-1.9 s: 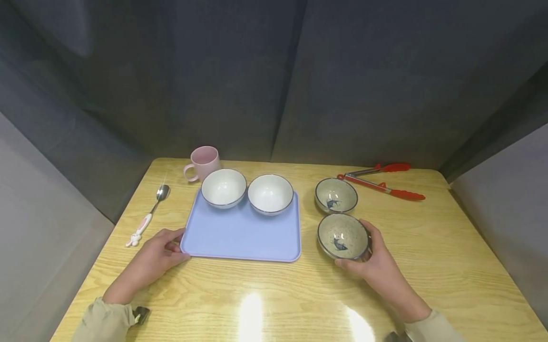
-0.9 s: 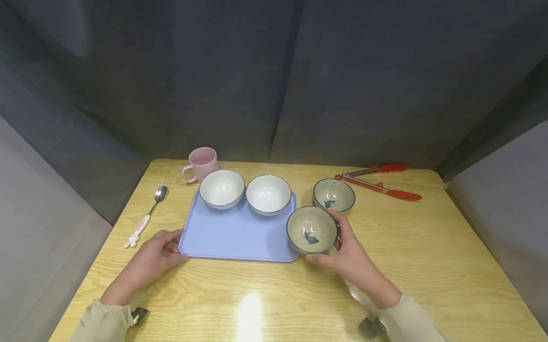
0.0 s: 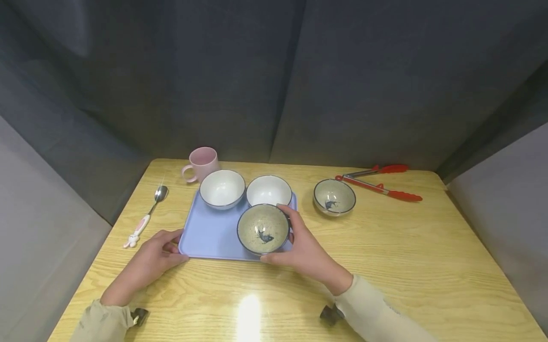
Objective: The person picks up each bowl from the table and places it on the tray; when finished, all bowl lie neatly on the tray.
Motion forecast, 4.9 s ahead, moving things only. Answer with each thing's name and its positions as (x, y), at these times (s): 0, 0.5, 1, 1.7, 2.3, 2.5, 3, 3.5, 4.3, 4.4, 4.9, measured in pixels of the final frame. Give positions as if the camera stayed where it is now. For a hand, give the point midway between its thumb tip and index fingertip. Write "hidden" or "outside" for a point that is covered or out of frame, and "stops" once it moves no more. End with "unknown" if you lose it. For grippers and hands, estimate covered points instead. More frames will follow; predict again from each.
beige bowl with blue fish pattern: (263, 230) (239, 231) (222, 233) (210, 233) stops
right hand: (278, 228) (254, 228) (238, 229) (226, 230) (225, 230) (225, 229) (227, 229) (227, 227) (248, 219) (253, 217) (283, 206)

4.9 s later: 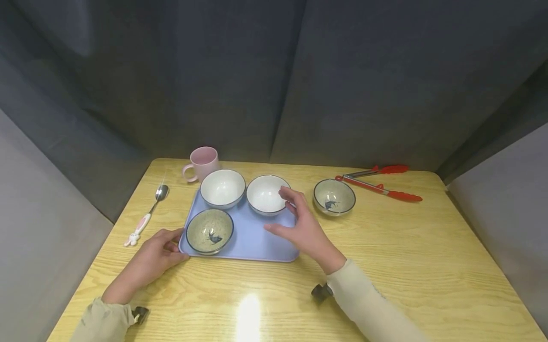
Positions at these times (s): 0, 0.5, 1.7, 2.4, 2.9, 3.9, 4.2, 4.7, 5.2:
beige bowl with blue fish pattern: (334, 198) (334, 198) (334, 198) (333, 197) (333, 197) (333, 198) (332, 199) (326, 199) (318, 202)
right hand: (282, 206) (308, 196) (345, 186) (343, 194) (343, 196) (343, 198) (341, 199) (336, 199) (328, 202)

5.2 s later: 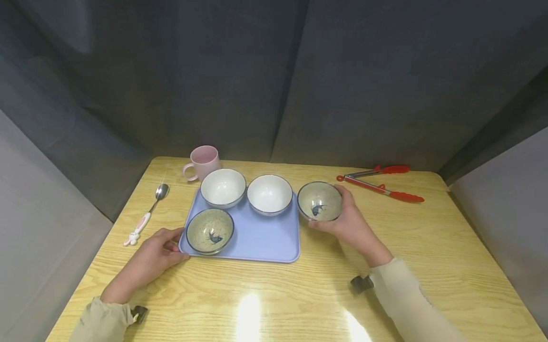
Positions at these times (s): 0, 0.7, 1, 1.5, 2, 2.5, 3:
beige bowl with blue fish pattern: (319, 202) (296, 217) (287, 223) (276, 233) (268, 238) (264, 239) hidden
right hand: (330, 202) (307, 218) (299, 223) (287, 232) (280, 238) (277, 236) unknown

